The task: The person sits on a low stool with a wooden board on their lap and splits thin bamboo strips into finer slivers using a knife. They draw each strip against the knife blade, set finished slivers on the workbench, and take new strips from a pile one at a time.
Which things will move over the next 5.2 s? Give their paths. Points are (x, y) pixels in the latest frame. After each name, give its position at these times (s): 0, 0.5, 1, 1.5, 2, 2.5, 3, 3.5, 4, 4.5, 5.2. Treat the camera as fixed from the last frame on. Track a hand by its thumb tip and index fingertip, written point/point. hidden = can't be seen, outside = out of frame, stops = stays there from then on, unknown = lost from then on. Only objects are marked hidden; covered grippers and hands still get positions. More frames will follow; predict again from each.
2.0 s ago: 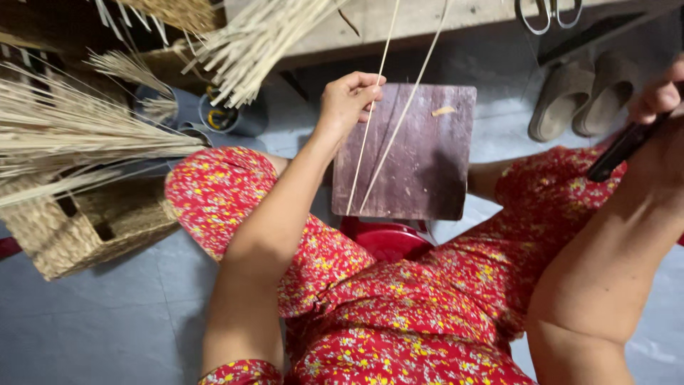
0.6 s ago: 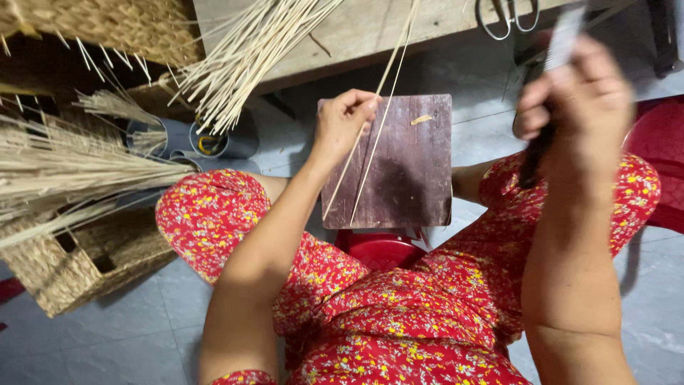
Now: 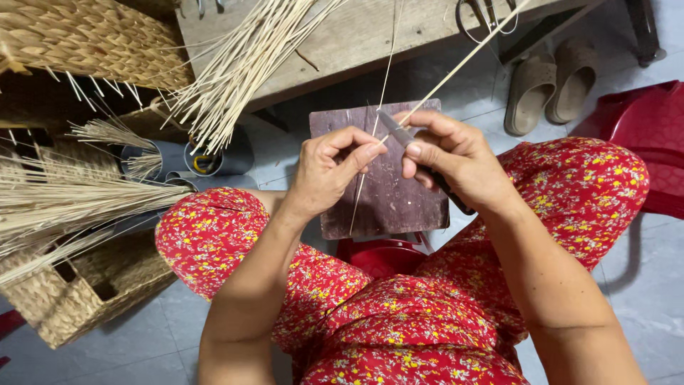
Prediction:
black-handled knife: (421, 157) (472, 131) (588, 102) (592, 119) (456, 138) (668, 99) (430, 160) (448, 150) (545, 120) (595, 112) (404, 187)
thin bamboo strip: (449, 75) (488, 72) (486, 96) (458, 28) (508, 62) (493, 55) (519, 41) (512, 67) (503, 89) (342, 86) (321, 102)
left hand: (375, 149)/(380, 151) (366, 159)/(366, 159) (344, 162)/(346, 162) (339, 142)/(344, 141) (374, 157)/(373, 158) (334, 155)/(338, 154) (384, 150)/(385, 152) (379, 156)/(379, 156) (360, 168)/(361, 166) (333, 117)/(339, 113) (311, 106)/(310, 101)
right hand: (414, 147)/(399, 121) (466, 114)/(454, 89) (600, 73)/(597, 39) (604, 85)/(613, 40) (449, 131)/(437, 106) outside (422, 153)/(405, 124) (443, 141)/(425, 117) (552, 93)/(546, 66) (618, 79)/(667, 22) (389, 174)/(374, 129)

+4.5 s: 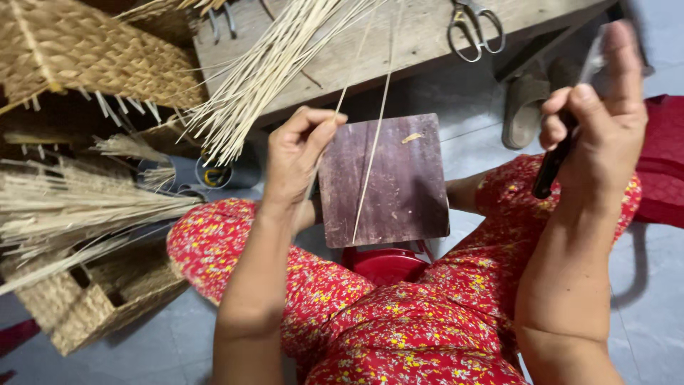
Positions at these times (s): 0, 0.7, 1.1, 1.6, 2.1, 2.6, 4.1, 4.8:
black-handled knife: (570, 118) (399, 188) (449, 151) (464, 144) (463, 145) (445, 157) (511, 140) (487, 150)
thin bamboo strip: (342, 98) (323, 113) (419, 113) (452, 114) (437, 120) (454, 106) (454, 136) (413, 167)
left hand: (334, 126)/(339, 122) (314, 116)/(313, 112) (370, 147)/(373, 140) (379, 156)/(383, 144) (391, 160)/(401, 156) (369, 159)/(375, 159) (390, 160)/(402, 145) (423, 161)/(436, 158)
right hand: (585, 88)/(624, 39) (385, 176)/(371, 136) (446, 131)/(434, 101) (467, 125)/(456, 93) (457, 129)/(449, 94) (439, 141)/(427, 118) (508, 125)/(503, 94) (485, 135)/(477, 104)

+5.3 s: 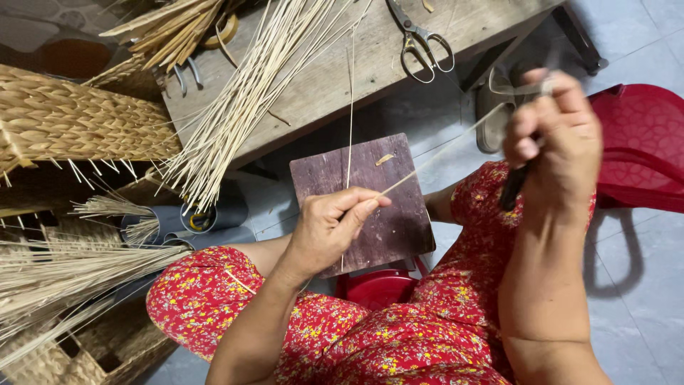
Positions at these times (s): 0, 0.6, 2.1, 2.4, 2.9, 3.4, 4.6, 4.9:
black-handled knife: (532, 134) (426, 179) (514, 137) (431, 178) (490, 149) (425, 181) (422, 181) (485, 157)
thin bamboo strip: (369, 201) (360, 193) (351, 194) (363, 195) (357, 196) (382, 172) (391, 162) (386, 173)
left hand: (374, 201)/(385, 198) (373, 185)/(384, 183) (357, 190)/(370, 193) (367, 196)/(381, 190) (349, 201)/(362, 204) (366, 191)/(379, 186) (349, 197)/(360, 198) (341, 203)/(352, 203)
right hand: (531, 97)/(528, 74) (422, 164)/(406, 125) (511, 114)/(507, 75) (422, 161)/(407, 138) (494, 119)/(483, 103) (414, 166)/(398, 144) (414, 167)/(398, 151) (483, 135)/(471, 117)

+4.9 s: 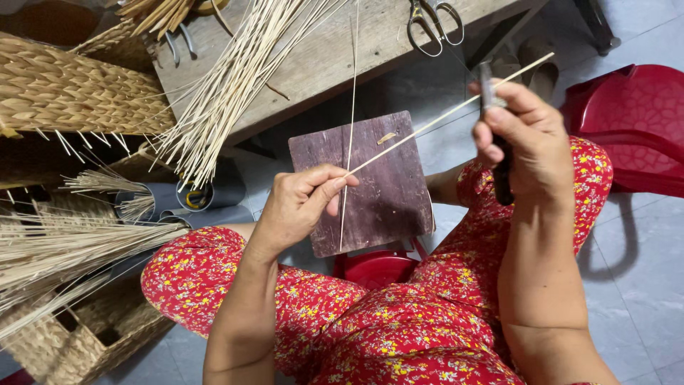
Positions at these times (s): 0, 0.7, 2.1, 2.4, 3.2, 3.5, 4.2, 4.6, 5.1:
black-handled knife: (495, 134) (415, 168) (460, 139) (436, 147) (439, 136) (439, 166) (450, 148) (464, 177) (442, 157)
thin bamboo strip: (390, 149) (396, 139) (366, 135) (407, 155) (400, 138) (378, 139) (404, 147) (404, 124) (432, 113)
left hand: (342, 179)/(354, 180) (353, 175)/(363, 177) (373, 156)/(381, 155) (426, 182)/(425, 163) (407, 163)/(414, 159) (377, 150)/(398, 166) (380, 163)/(392, 184) (375, 157)/(386, 159) (372, 163)/(380, 153)
right hand: (495, 109)/(483, 90) (409, 157)/(392, 135) (459, 109)/(445, 99) (445, 121)/(436, 119) (446, 122)/(431, 117) (432, 147)/(418, 113) (444, 137)/(436, 110) (455, 141)/(447, 102) (434, 140)/(423, 114)

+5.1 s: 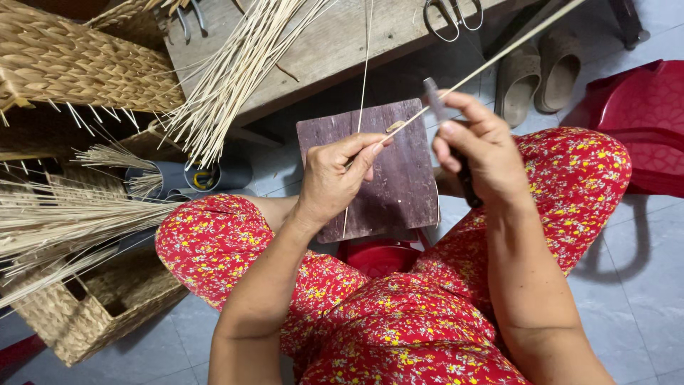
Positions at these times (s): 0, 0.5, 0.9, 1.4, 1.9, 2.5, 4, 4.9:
black-handled knife: (451, 143) (582, 117) (415, 204) (420, 150) (423, 155) (482, 134) (496, 131) (553, 120)
thin bamboo strip: (444, 96) (405, 95) (236, 115) (396, 118) (428, 101) (450, 102) (455, 108) (359, 112)
left hand: (379, 146)/(387, 137) (342, 143)/(354, 140) (257, 110)/(255, 95) (377, 151)/(390, 136) (368, 150)/(380, 143) (332, 157)/(342, 158) (333, 161)/(340, 162) (358, 150)/(358, 150)
right hand: (444, 125)/(434, 98) (598, 76)/(610, 49) (398, 191)/(375, 167) (415, 133)/(403, 107) (415, 141)/(408, 108) (480, 113)/(474, 84) (495, 108)/(486, 85) (562, 94)/(562, 84)

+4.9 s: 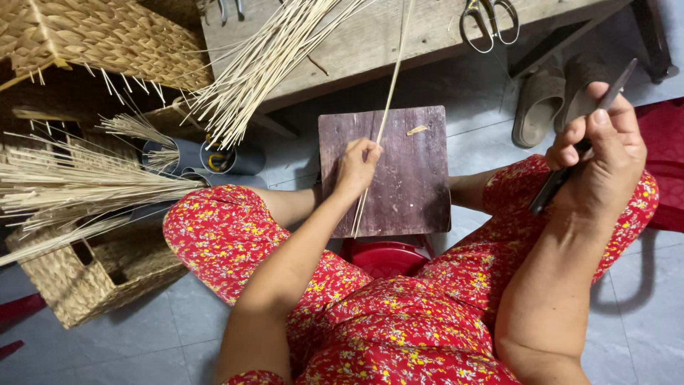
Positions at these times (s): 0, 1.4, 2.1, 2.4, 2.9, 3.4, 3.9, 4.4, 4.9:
black-handled knife: (582, 139) (559, 144) (530, 142) (521, 141) (504, 149) (444, 159) (561, 138) (480, 177) (504, 154)
thin bamboo strip: (387, 110) (436, 85) (433, 73) stops
thin bamboo sliver: (388, 102) (434, 81) (433, 69) stops
thin bamboo strip: hidden hidden hidden hidden (340, 20) (490, 99) (457, 119) (441, 102) (451, 122)
left hand: (378, 149)/(378, 149) (426, 127)/(414, 93) (301, 55)/(292, 52) (303, 51)/(296, 51) (332, 19)/(339, 11) (400, 143)/(404, 138) (361, 135)/(364, 132) (373, 129)/(375, 126) (377, 145)/(374, 139)
right hand: (596, 114)/(596, 104) (574, 119)/(566, 100) (539, 114)/(531, 97) (527, 113)/(520, 96) (508, 122)/(492, 103) (440, 143)/(430, 119) (574, 116)/(574, 91) (480, 144)/(480, 110) (509, 130)/(508, 106)

